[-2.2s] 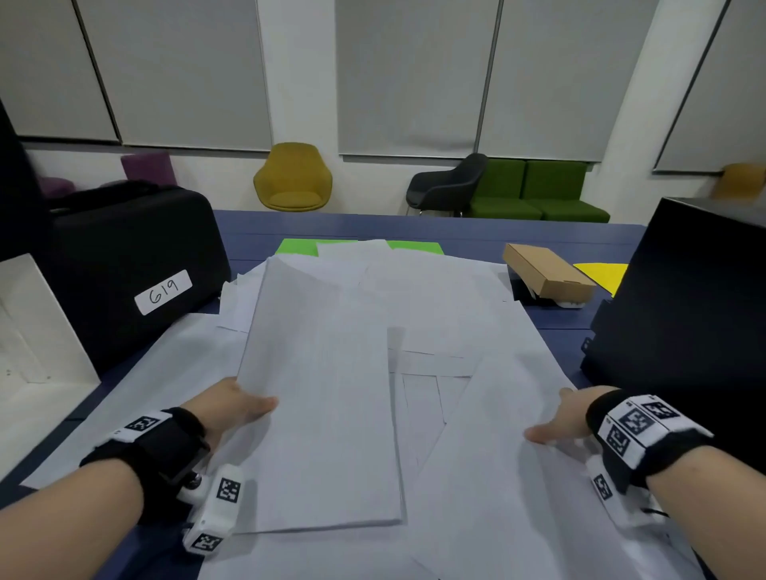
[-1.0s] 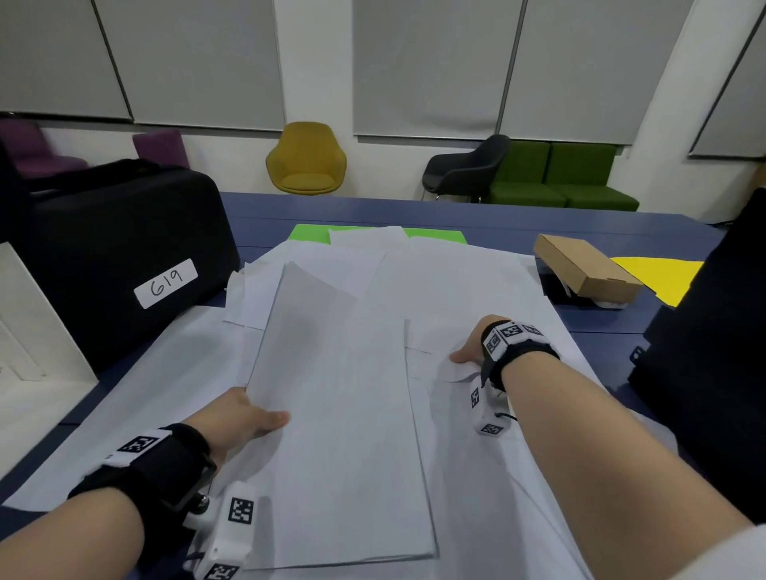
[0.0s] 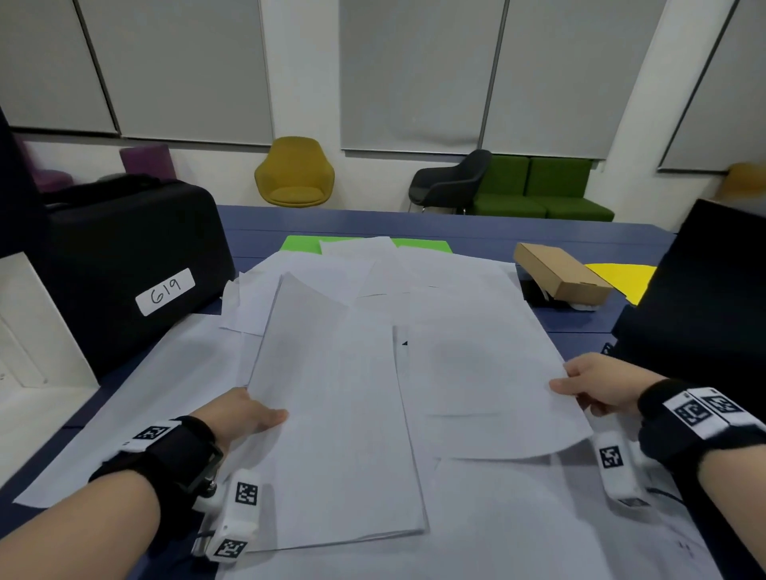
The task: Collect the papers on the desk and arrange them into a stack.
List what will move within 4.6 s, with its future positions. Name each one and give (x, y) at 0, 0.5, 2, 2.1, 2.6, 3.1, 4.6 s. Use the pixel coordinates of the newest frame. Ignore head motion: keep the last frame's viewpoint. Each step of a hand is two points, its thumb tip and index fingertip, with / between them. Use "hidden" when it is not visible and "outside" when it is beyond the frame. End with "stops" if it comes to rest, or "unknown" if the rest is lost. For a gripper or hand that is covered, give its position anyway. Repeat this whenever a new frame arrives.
stack of white papers: (333, 415) (331, 412) (335, 393) (336, 374) (398, 364) (412, 300) (407, 320)
bunch of white sheets: (485, 377) (476, 381) (528, 281) (507, 294) hidden hidden hidden
left hand: (290, 418)/(276, 413) (289, 413)/(266, 409) (296, 401)/(291, 394) (302, 388)/(304, 376) (346, 336)/(363, 335) (343, 305)/(357, 291) (309, 179)/(271, 83)
right hand: (551, 387)/(569, 396) (529, 363)/(548, 374) (586, 309)/(569, 297) (570, 321)/(551, 308) (480, 371)/(460, 356) (477, 322)/(472, 294) (496, 228)/(576, 144)

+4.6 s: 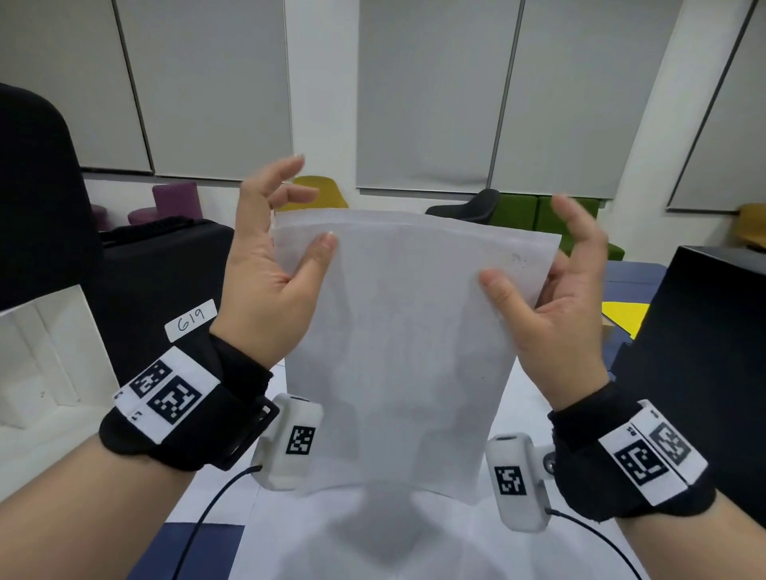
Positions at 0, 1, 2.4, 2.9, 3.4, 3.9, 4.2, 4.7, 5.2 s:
stack of white papers: (405, 353) (405, 351) (405, 353) (409, 349) (407, 354) (338, 413) (326, 418) (328, 429) (310, 425)
bunch of white sheets: hidden hidden hidden hidden (525, 579) (530, 518) (522, 516) (521, 510) (543, 481)
left hand: (326, 234)/(300, 165) (330, 205)/(330, 223) (356, 351)/(361, 323) (370, 390)/(369, 359) (366, 367)/(363, 357) (309, 419)/(307, 403) (294, 425)/(292, 413) (289, 436)/(291, 434) (269, 432)/(276, 421)
right hand: (483, 274)/(547, 208) (487, 206)/(472, 254) (448, 361)/(442, 340) (451, 387)/(442, 364) (462, 382)/(454, 372) (561, 492)/(591, 466) (582, 500)/(593, 462) (571, 482)/(606, 462) (589, 413)/(584, 407)

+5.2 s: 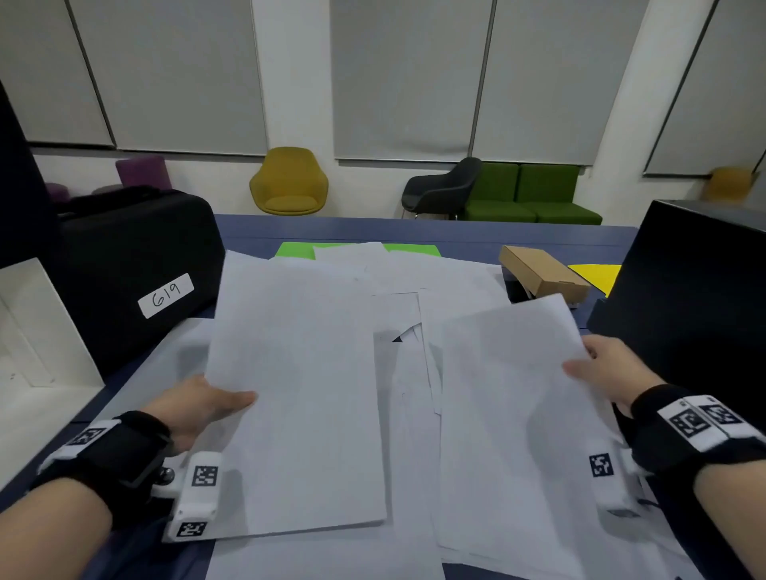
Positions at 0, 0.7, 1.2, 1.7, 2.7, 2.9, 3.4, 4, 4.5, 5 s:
stack of white papers: (294, 392) (259, 415) (273, 407) (276, 367) (297, 331) (389, 349) (378, 284) (373, 304) stops
bunch of white sheets: (521, 431) (408, 464) (396, 460) (444, 396) (394, 352) hidden hidden hidden hidden hidden
left hand: (252, 401)/(259, 391) (217, 425)/(229, 414) (228, 416)/(241, 404) (234, 381)/(244, 367) (304, 311)/(328, 316) (327, 310)/(341, 307) (322, 269)/(306, 233) (333, 282)/(326, 258) (328, 303)/(328, 274) (338, 330)/(334, 302)
right hand: (565, 367)/(560, 361) (426, 410)/(435, 405) (383, 419)/(395, 399) (472, 325)/(470, 314) (450, 279)/(459, 265) (448, 273)/(476, 257) (432, 238)/(443, 200) (416, 290)/(411, 257) (417, 304)/(411, 277) (414, 327)/(405, 312)

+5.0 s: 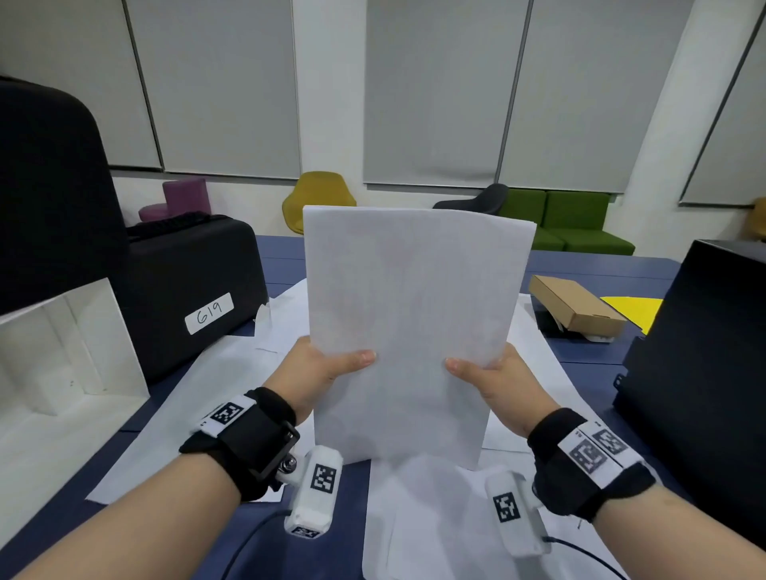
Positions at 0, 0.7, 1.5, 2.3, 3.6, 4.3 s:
stack of white papers: (409, 335) (490, 302) (480, 319) (479, 294) (470, 310) (465, 315)
loose white sheets: (209, 389) (234, 418) (243, 437) (253, 308) (309, 387) (316, 395)
left hand: (376, 357)/(371, 329) (217, 405)/(181, 399) (200, 424)/(191, 410) (196, 321)/(199, 317) (283, 394)/(269, 389) (294, 387)/(245, 362)
right hand: (448, 358)/(440, 342) (518, 321)/(515, 310) (508, 333)/(504, 320) (506, 310)/(508, 301) (505, 331)/(492, 314) (491, 330)/(491, 314)

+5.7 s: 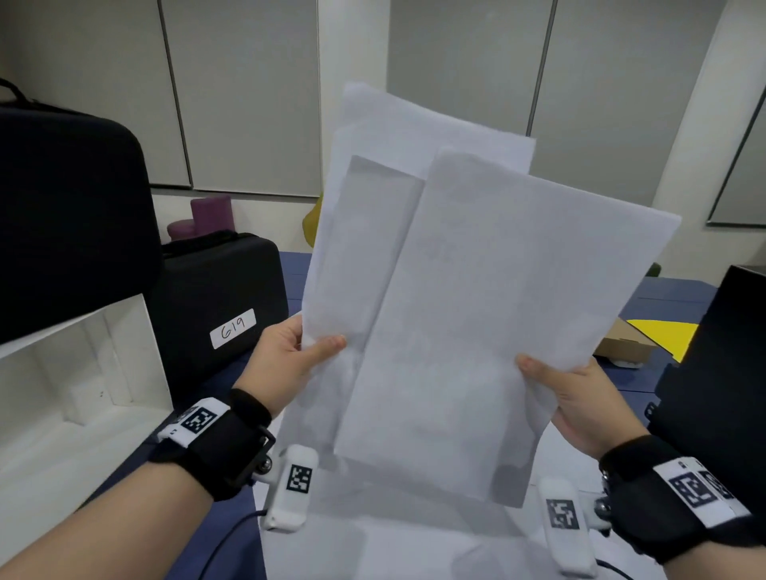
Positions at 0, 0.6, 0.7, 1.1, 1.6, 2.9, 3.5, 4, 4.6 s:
stack of white papers: (485, 329) (456, 358) (441, 356) (442, 330) (445, 358) (453, 368) (454, 371) (448, 371) (445, 364)
loose white sheets: (371, 257) (409, 191) (413, 183) (423, 163) hidden hidden hidden hidden hidden
left hand: (346, 338)/(346, 325) (376, 347)/(373, 322) (374, 339)/(378, 322) (379, 320)/(382, 304) (398, 320)/(400, 307) (403, 305)/(387, 277) (389, 253)/(394, 234) (393, 333)/(389, 318) (398, 350)/(402, 326)
right hand: (523, 359)/(511, 325) (501, 368)/(498, 348) (494, 364)/(510, 331) (500, 341)/(506, 314) (492, 337)/(487, 310) (514, 311)/(529, 277) (540, 263)/(531, 234) (503, 329)/(497, 305) (493, 359)/(482, 341)

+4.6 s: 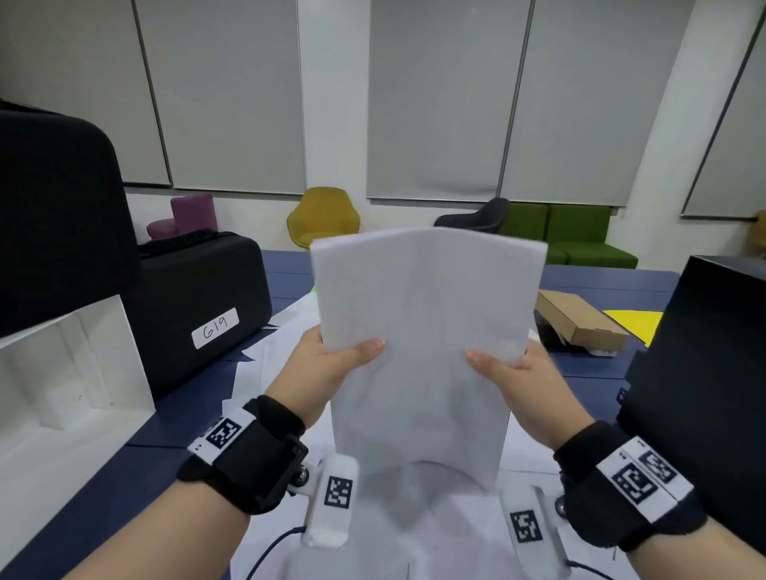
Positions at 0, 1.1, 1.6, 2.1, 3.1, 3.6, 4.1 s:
stack of white papers: (424, 356) (459, 344) (512, 316) (519, 315) (489, 318) (463, 304) (434, 315)
loose white sheets: hidden (318, 443) (313, 426) (297, 448) (269, 428) (313, 309) (292, 306)
left hand: (377, 344)/(382, 320) (331, 415)/(311, 383) (260, 454)/(234, 429) (223, 433)/(204, 430) (215, 376)/(217, 381) (287, 299)/(279, 292) (313, 324)/(313, 298)
right hand: (470, 350)/(458, 334) (498, 364)/(492, 354) (544, 344)/(541, 329) (544, 331)/(541, 330) (524, 333)/(511, 317) (502, 319)/(490, 295) (481, 325)/(470, 302)

